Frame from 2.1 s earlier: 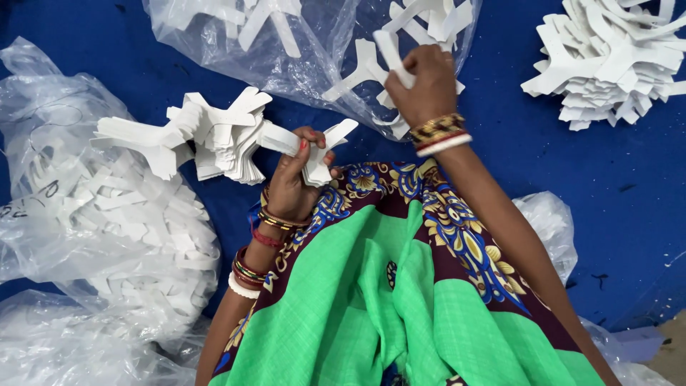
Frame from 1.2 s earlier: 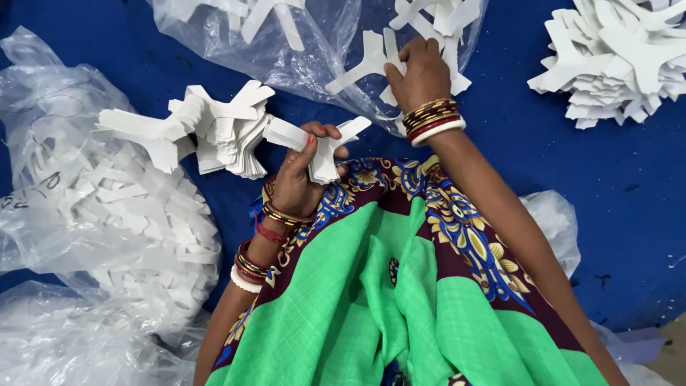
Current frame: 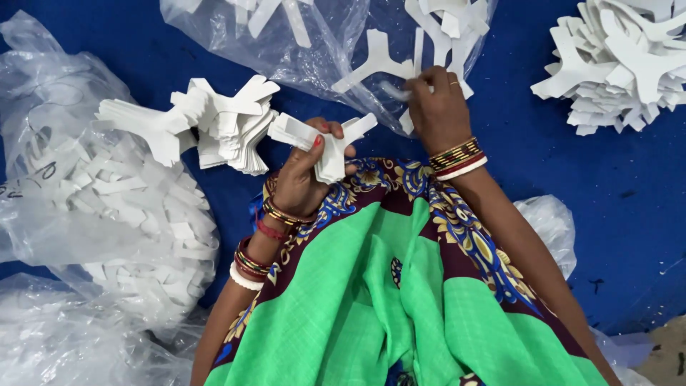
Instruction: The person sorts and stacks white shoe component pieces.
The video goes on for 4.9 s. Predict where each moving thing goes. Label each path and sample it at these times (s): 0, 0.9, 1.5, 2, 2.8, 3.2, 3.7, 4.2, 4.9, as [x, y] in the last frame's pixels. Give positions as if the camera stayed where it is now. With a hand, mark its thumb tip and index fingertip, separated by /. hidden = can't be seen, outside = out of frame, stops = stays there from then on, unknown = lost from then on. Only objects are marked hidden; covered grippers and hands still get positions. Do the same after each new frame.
stack of white Y-shaped pieces: [327, 148] [326, 145] [321, 153] [320, 150] [224, 131] [326, 146] [308, 139] [305, 143] [324, 144]
white Y-shaped piece: [377, 61] [376, 61] [662, 58] [645, 51] hidden hidden hidden hidden hidden
white Y-shaped piece: [409, 120] [409, 120] [409, 120] [425, 112] [407, 100] [381, 102] [647, 64] [632, 55] hidden
white Y-shaped piece: [457, 84] [457, 84] [457, 84] [457, 84] [457, 84] [457, 84] [457, 84] [456, 88] [362, 131]
left hand: [317, 137]/[329, 129] [318, 138]/[325, 129] [311, 144]/[316, 134] [310, 141]/[317, 130] [200, 126]/[201, 109] [323, 133]/[335, 126] [301, 128]/[311, 117] [300, 133]/[309, 121] [322, 139]/[330, 108]
right hand: [418, 99]/[408, 83] [378, 83]/[387, 56] [684, 69]/outside [428, 120]/[442, 110] [410, 115]/[417, 105] [404, 117]/[399, 111] [664, 85]/[669, 55] [436, 104]/[460, 96] [360, 151]/[352, 162]

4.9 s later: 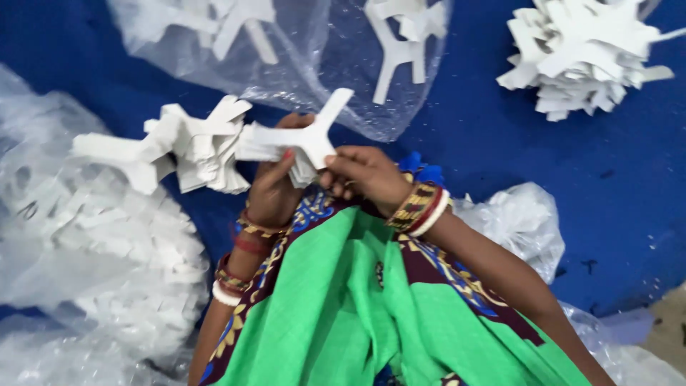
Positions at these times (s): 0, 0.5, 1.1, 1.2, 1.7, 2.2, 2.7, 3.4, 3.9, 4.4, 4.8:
stack of white Y-shaped pieces: [297, 153] [299, 156] [293, 153] [294, 154] [292, 155] [286, 162] [288, 160] [290, 155] [298, 147] [304, 148] [305, 159]
white Y-shaped piece: [314, 137] [307, 149] hidden hidden hidden hidden hidden hidden hidden hidden hidden
white Y-shaped piece: [392, 51] [398, 53] [391, 95] [406, 81] [382, 89] [543, 55] [575, 46] [575, 46] hidden hidden hidden
white Y-shaped piece: hidden hidden [406, 14] [406, 14] [406, 14] [406, 14] [406, 14] [390, 57] [324, 122] [306, 138] [310, 146]
white Y-shaped piece: hidden hidden hidden hidden hidden [419, 35] [419, 35] [380, 75] [386, 78] stops
left hand: [293, 149]/[299, 118] [289, 151]/[291, 136] [283, 147]/[289, 133] [283, 147]/[290, 132] [285, 147]/[289, 133] [279, 155]/[280, 141] [280, 153]/[282, 140] [283, 149]/[286, 138] [294, 138]/[300, 123] [303, 148]/[306, 120] [293, 148]/[306, 142]
right hand: [332, 156]/[327, 168] [387, 80]/[396, 43] [398, 97]/[406, 84] [412, 87]/[422, 82] [391, 97]/[386, 66] [567, 65]/[568, 58] [441, 59]/[443, 34] [387, 64]/[385, 35] [347, 125]/[342, 123] [320, 142]/[322, 139] [345, 123]/[351, 115]

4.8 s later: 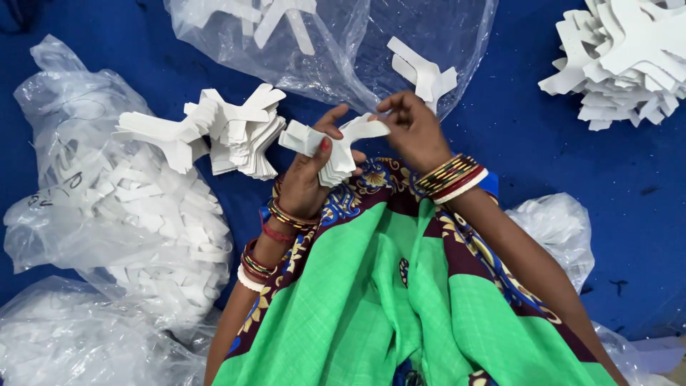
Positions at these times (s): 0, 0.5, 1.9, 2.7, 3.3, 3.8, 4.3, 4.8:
stack of white Y-shaped pieces: [334, 150] [311, 147] [332, 166] [299, 157] [287, 157] [138, 41] [220, 52] outside
white Y-shaped piece: [343, 137] [314, 140] hidden hidden hidden hidden hidden hidden
white Y-shaped piece: [427, 75] [429, 73] [342, 170] hidden hidden hidden hidden hidden
white Y-shaped piece: [432, 89] [432, 89] [432, 89] [428, 93] outside hidden hidden hidden
clear plastic bag of white pieces: [330, 48] [330, 48] [330, 48] [330, 48] [330, 48] outside outside outside
loose bunch of white pieces: hidden hidden hidden hidden hidden hidden outside [416, 26]
left hand: [324, 138]/[337, 134] [326, 153]/[310, 138] [321, 156]/[325, 162] [286, 137]/[304, 141] [274, 138]/[289, 141] [164, 39]/[165, 29] [237, 51]/[231, 44] outside
right hand: [377, 117]/[383, 110] [446, 69]/[452, 58] [378, 133]/[361, 146] [436, 85]/[438, 76] [656, 67]/[672, 32] [411, 46]/[407, 18] outside [437, 70]/[405, 49]

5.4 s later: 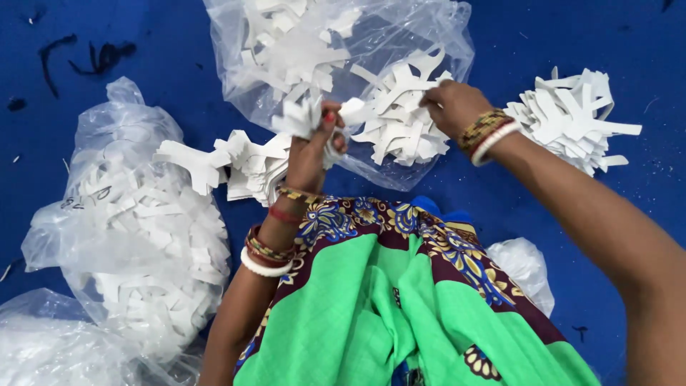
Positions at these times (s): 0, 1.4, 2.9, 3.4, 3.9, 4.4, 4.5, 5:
stack of white Y-shaped pieces: [316, 120] [342, 164] [319, 169] [320, 172] [322, 171] [319, 172] [320, 175] [326, 175]
white Y-shaped piece: [409, 84] [352, 151] [324, 165] hidden hidden hidden hidden hidden
white Y-shaped piece: hidden hidden [430, 89] [503, 116] hidden hidden hidden hidden
white Y-shaped piece: hidden [429, 66] [429, 66] [429, 66] [439, 78] [498, 83] [512, 84] [591, 121]
left hand: [330, 116]/[338, 109] [339, 160]/[351, 135] [320, 163]/[319, 155] [314, 161]/[321, 154] [316, 161]/[323, 154] stops
right hand: [431, 107]/[424, 106] [359, 152]/[375, 132] [426, 88]/[424, 76] [514, 103]/[505, 88] [468, 87]/[470, 78] unknown

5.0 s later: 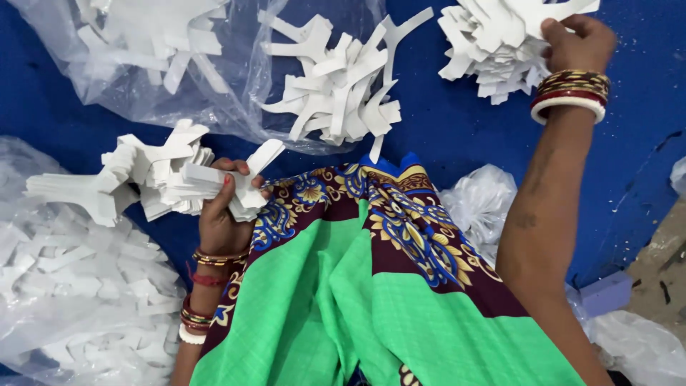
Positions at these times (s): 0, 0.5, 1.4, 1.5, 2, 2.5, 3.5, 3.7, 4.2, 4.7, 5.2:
stack of white Y-shaped pieces: [241, 189] [239, 189] [239, 189] [246, 188] [268, 186] [268, 190] [253, 166] [254, 167] [249, 175] [243, 182] [242, 182]
white Y-shaped piece: [392, 34] [392, 34] outside [521, 9] [274, 175] [273, 183] hidden hidden hidden hidden hidden
left hand: [227, 178]/[231, 168] [227, 179]/[231, 167] [229, 179]/[233, 167] [235, 177]/[242, 164] [254, 177]/[263, 158] [258, 185]/[260, 168] [245, 159]/[249, 136] [246, 158]/[251, 130] [235, 165]/[241, 142] [234, 173]/[238, 150] [231, 176]/[232, 152]
right hand: [548, 23]/[554, 26] [420, 44]/[420, 36] outside [528, 25]/[528, 10] [354, 115]/[338, 102] [527, 15]/[541, 9] [293, 168]/[281, 149] [286, 169]/[276, 156] [393, 82]/[407, 36] [454, 42]/[470, 0] [339, 108]/[353, 106]

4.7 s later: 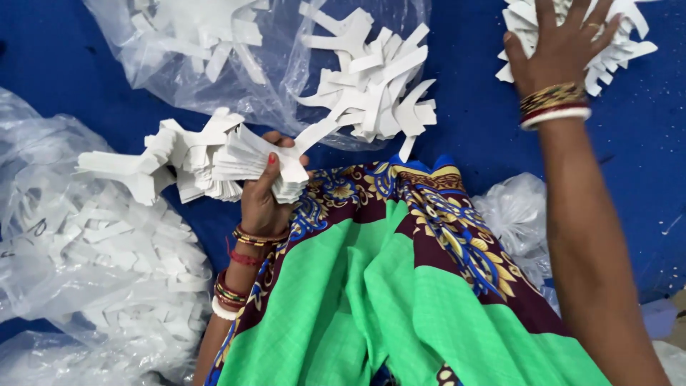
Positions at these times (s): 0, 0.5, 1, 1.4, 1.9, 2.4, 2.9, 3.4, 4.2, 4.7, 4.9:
stack of white Y-shaped pieces: [281, 166] [279, 167] [280, 163] [279, 167] [269, 185] [276, 172] [296, 167] [272, 171] [275, 161] [280, 153] [283, 146]
white Y-shaped piece: [381, 75] [377, 71] [487, 75] outside [619, 6] [619, 6] [619, 6] [619, 6] [619, 6] [619, 6] hidden
white Y-shaped piece: hidden hidden hidden [350, 32] [351, 60] [399, 14] [396, 89] [435, 124] hidden hidden hidden
white Y-shaped piece: hidden hidden hidden hidden hidden [353, 44] [353, 44] [353, 44] [351, 30] [379, 16] [291, 117]
left hand: [273, 156]/[278, 135] [270, 159]/[273, 136] [272, 158]/[274, 135] [272, 162]/[274, 139] [263, 177]/[265, 156] [271, 165]/[272, 143] [296, 161]/[300, 141] [274, 163]/[280, 147] [274, 153]/[278, 138] [278, 147]/[281, 127] [282, 143]/[288, 118]
right hand: [509, 41]/outside [380, 101]/[395, 100] [541, 67]/[546, 55] [609, 24]/[628, 22] [339, 81]/[329, 50] [374, 19]/[384, 2] [400, 76]/[408, 42] [435, 119]/[419, 87] [350, 29]/[351, 5] [393, 40]/[398, 32] [318, 137]/[313, 128]

